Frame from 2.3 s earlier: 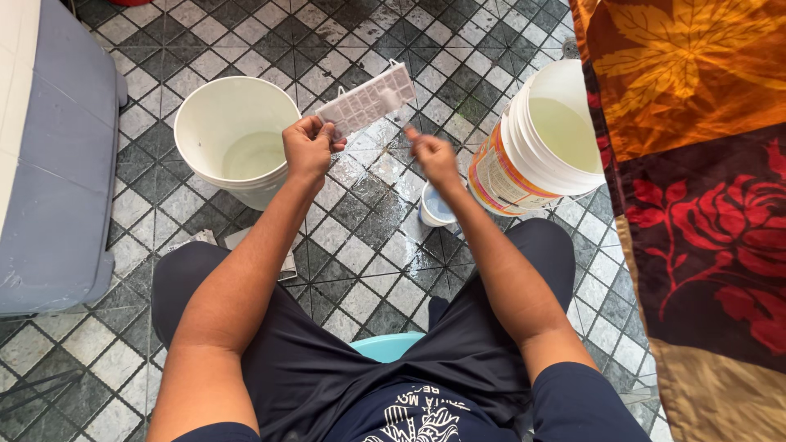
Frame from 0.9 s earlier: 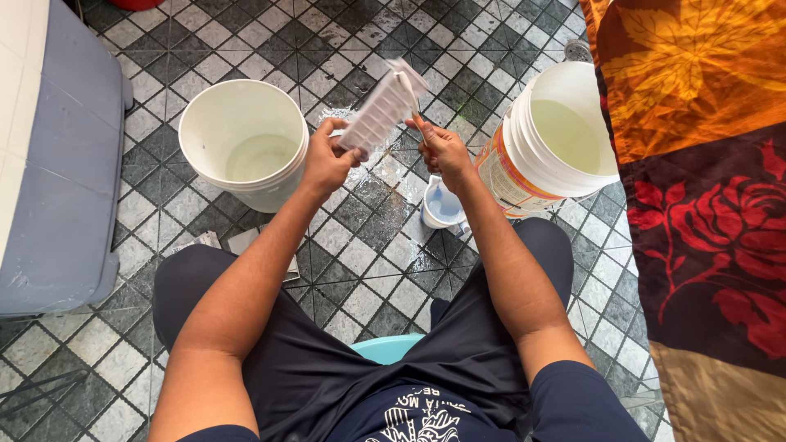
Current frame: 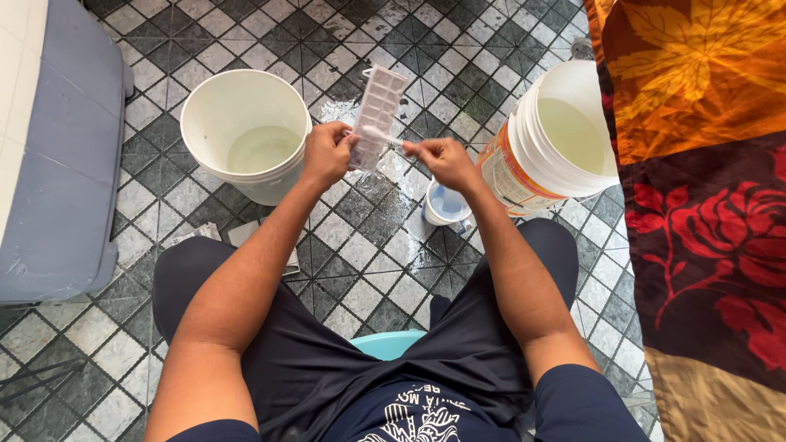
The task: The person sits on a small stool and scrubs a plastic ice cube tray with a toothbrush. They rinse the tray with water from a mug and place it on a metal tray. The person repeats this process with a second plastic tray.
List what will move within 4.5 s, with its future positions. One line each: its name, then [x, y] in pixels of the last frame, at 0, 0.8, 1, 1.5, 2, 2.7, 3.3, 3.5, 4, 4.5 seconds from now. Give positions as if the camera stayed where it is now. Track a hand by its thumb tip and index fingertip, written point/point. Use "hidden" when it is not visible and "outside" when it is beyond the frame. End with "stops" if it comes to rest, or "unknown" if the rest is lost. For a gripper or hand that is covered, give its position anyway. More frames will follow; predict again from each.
orange and white toothbrush: [400, 144] [416, 121] [410, 128] [422, 113] [421, 118] [432, 114] [424, 124] [416, 141] [407, 143] [402, 142]
right hand: [410, 148]/[409, 158] [423, 125]/[418, 139] [414, 131]/[413, 147] [429, 118]/[425, 134] [431, 125]/[425, 139] [439, 120]/[433, 132] [434, 129]/[427, 141] [424, 145]/[421, 155] [418, 147]/[415, 156] [412, 146]/[409, 154]

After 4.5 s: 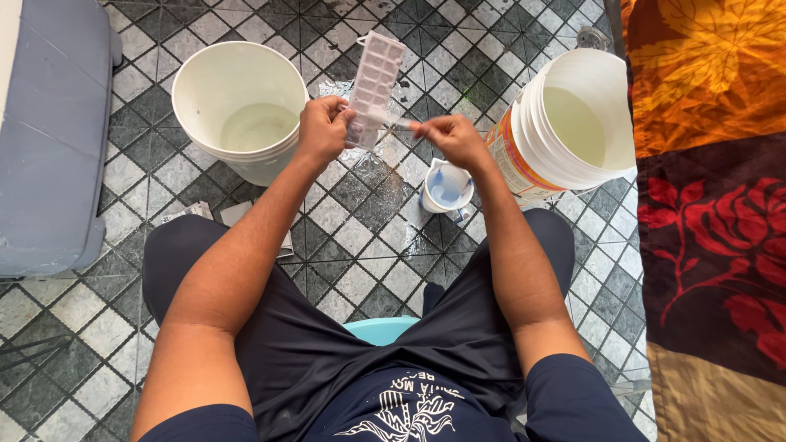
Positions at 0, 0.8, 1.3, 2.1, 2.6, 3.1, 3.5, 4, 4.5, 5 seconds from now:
translucent plastic grid tray: [372, 90] [384, 103] [383, 103] [385, 106] [384, 108] [386, 109] [383, 107] [377, 101] stops
orange and white toothbrush: [408, 125] [411, 109] [404, 123] [417, 109] [419, 107] [415, 113] [412, 122] [433, 100] [422, 115] [414, 113]
right hand: [418, 130]/[415, 138] [421, 114]/[418, 124] [412, 126]/[414, 138] [423, 113]/[420, 126] [432, 114]/[424, 126] [424, 118]/[418, 129] [424, 127]/[420, 137] [442, 107]/[436, 120] [433, 122]/[430, 135] [422, 117]/[419, 130]

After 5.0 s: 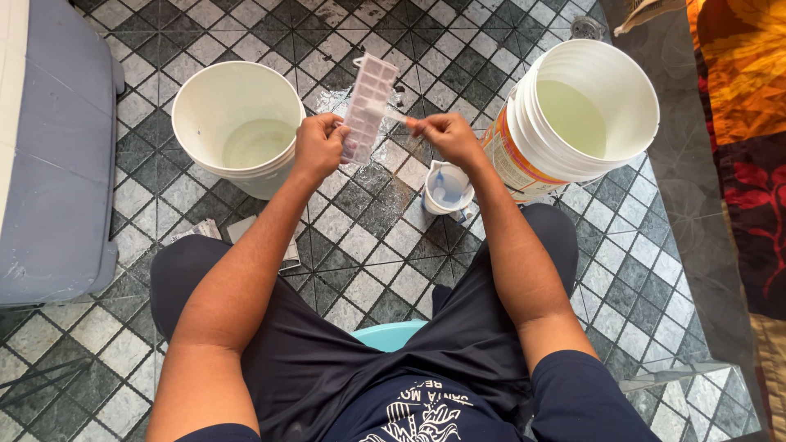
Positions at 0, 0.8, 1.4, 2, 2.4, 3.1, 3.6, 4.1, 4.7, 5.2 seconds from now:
translucent plastic grid tray: [367, 108] [361, 100] [352, 95] [350, 92] [349, 91] [351, 93] [347, 92] [362, 102] [360, 102] [370, 111]
orange and white toothbrush: [405, 120] [392, 144] [394, 146] [399, 145] [396, 146] [399, 135] [400, 148] [401, 122] [393, 137] [404, 113]
right hand: [413, 125]/[412, 137] [403, 148]/[409, 160] [403, 150]/[407, 161] [408, 149]/[410, 156] [406, 150]/[407, 154] [406, 136]/[409, 147] [411, 151]/[417, 159] [404, 126]/[408, 141] [403, 140]/[406, 152] [412, 117]/[411, 130]

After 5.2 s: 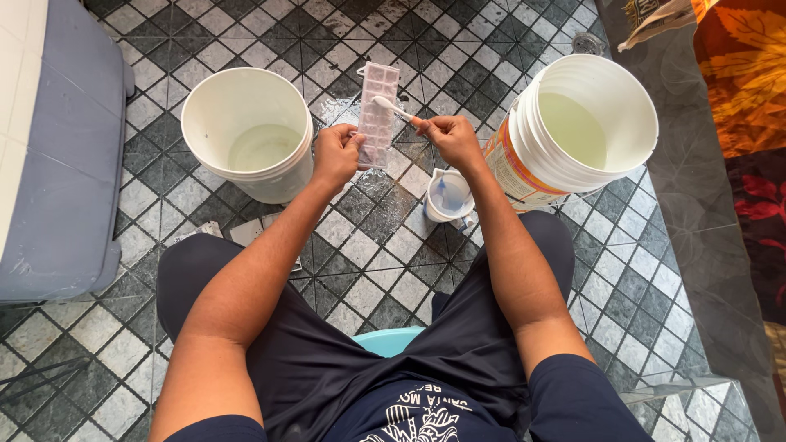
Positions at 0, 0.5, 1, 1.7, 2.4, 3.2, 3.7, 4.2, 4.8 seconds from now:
translucent plastic grid tray: [377, 115] [373, 112] [375, 113] [381, 120] [382, 125] [395, 128] [398, 122] [386, 112] [384, 122]
orange and white toothbrush: [410, 118] [409, 127] [408, 121] [414, 111] [420, 107] [416, 106] [445, 102] [379, 149] [377, 160]
left hand: [364, 136]/[368, 136] [360, 133]/[365, 135] [361, 134]/[367, 135] [365, 138]/[370, 141] [365, 142]/[369, 145] [380, 149]/[380, 141] [372, 146]/[375, 142] [354, 133]/[359, 134] [353, 138]/[355, 138]
right hand: [418, 123]/[417, 135] [415, 132]/[418, 147] [414, 126]/[412, 140] [425, 118]/[420, 130] [430, 118]/[426, 130] [402, 122]/[410, 141] [421, 118]/[426, 132] [392, 156]/[397, 173] [390, 166]/[394, 182]

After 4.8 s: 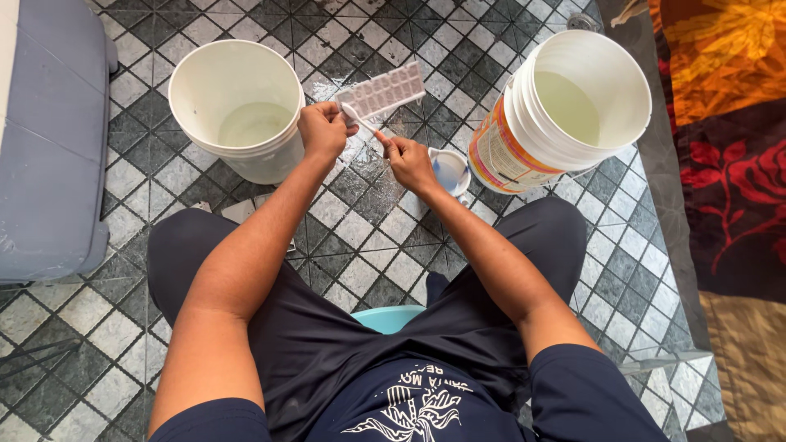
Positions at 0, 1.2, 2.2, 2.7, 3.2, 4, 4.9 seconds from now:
translucent plastic grid tray: [379, 95] [349, 184] [361, 180] [367, 186] [374, 171] [364, 180] [374, 162]
orange and white toothbrush: [373, 131] [370, 201] stops
left hand: [348, 110]/[350, 111] [337, 204]/[340, 206] [348, 188]/[351, 195] [344, 188]/[343, 182] [347, 172]/[346, 171] [350, 173]/[348, 172] [357, 150]/[356, 145]
right hand: [385, 140]/[388, 156] [405, 179]/[403, 171] [395, 157]/[393, 157] [431, 159]/[430, 160] [401, 159]/[398, 159] [432, 147]/[432, 152] [374, 169]/[378, 168]

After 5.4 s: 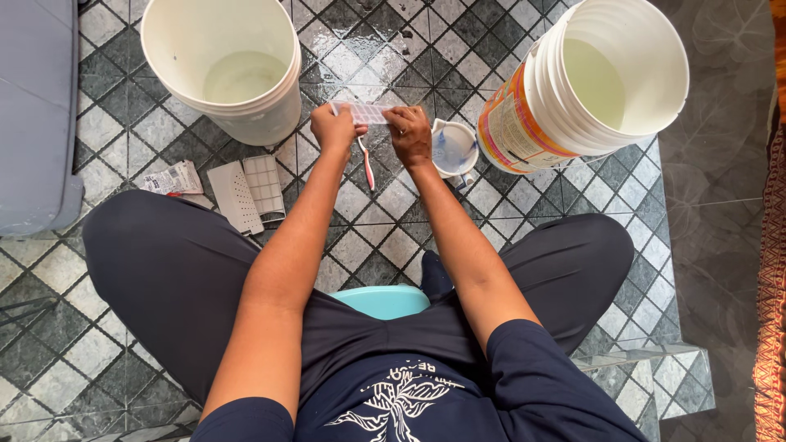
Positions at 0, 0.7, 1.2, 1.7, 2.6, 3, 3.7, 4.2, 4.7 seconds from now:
translucent plastic grid tray: [366, 113] [375, 96] [395, 49] [403, 4] [364, 72] [354, 92] [376, 122] [382, 133] [381, 133]
white and blue plastic mug: [452, 149] [452, 149] [452, 149] [452, 149] [453, 147] [450, 101] [429, 103] stops
left hand: [345, 102]/[352, 106] [350, 85]/[355, 96] [377, 12]/[379, 16] [386, 0]/outside [361, 83]/[362, 82] [363, 114]/[350, 94] [373, 115]/[369, 110] [368, 113]/[364, 109] [366, 116]/[363, 118]
right hand: [384, 118]/[383, 113] [444, 90]/[443, 98] [389, 31]/[388, 14] outside [457, 159]/[456, 171] [470, 100]/[478, 117] [457, 94]/[468, 99] [448, 94]/[462, 96] [444, 101]/[456, 105]

